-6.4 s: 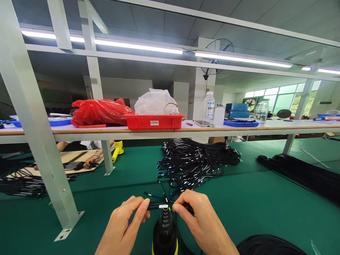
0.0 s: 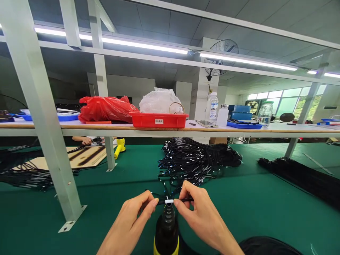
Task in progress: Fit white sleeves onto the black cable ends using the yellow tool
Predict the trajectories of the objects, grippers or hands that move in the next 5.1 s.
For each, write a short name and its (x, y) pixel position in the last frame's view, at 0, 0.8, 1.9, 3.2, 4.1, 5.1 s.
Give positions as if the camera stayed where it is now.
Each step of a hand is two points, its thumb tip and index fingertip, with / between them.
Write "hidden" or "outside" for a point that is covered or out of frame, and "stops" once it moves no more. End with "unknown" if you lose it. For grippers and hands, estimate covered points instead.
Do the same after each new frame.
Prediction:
left hand: (157, 197)/(148, 216) (160, 198)/(153, 211) (159, 196)/(154, 214) (158, 196)/(154, 206) (156, 195)/(146, 218) (160, 196)/(159, 205)
right hand: (179, 201)/(184, 206) (180, 200)/(182, 205) (181, 198)/(179, 206) (179, 200)/(179, 208) (177, 196)/(181, 219) (180, 198)/(183, 210)

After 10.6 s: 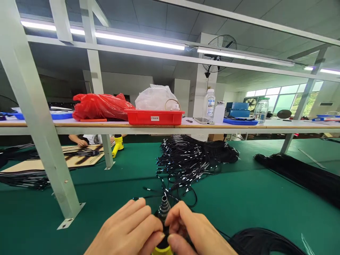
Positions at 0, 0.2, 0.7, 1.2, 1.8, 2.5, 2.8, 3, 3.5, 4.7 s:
black cable with white sleeve: (166, 230) (165, 214) (164, 199) (165, 195) (166, 196) (165, 195) (164, 195) (164, 195) (165, 194) (162, 195)
right hand: (169, 242)/(166, 233) (178, 211)/(181, 220) (173, 197)/(178, 204) (174, 195)/(179, 201) (174, 194)/(177, 200) (175, 194)/(174, 201) (175, 195)/(173, 199) (175, 193)/(172, 201) (175, 194)/(173, 199) (174, 193)/(173, 203)

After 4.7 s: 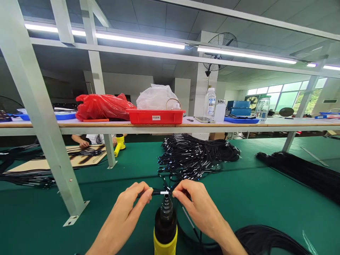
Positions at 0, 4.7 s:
right hand: (176, 191)/(175, 200) (178, 201)/(184, 208)

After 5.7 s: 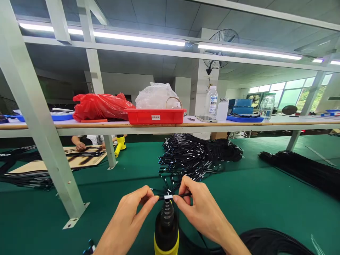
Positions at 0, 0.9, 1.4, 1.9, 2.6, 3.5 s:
left hand: (159, 194)/(150, 210) (156, 191)/(149, 212) (159, 195)/(154, 206) (158, 197)/(153, 208) (154, 192)/(152, 201) (154, 192)/(146, 212)
right hand: (178, 196)/(183, 200) (177, 197)/(177, 205) (179, 197)/(179, 203) (179, 198)/(179, 204) (178, 196)/(177, 204) (175, 195)/(178, 209)

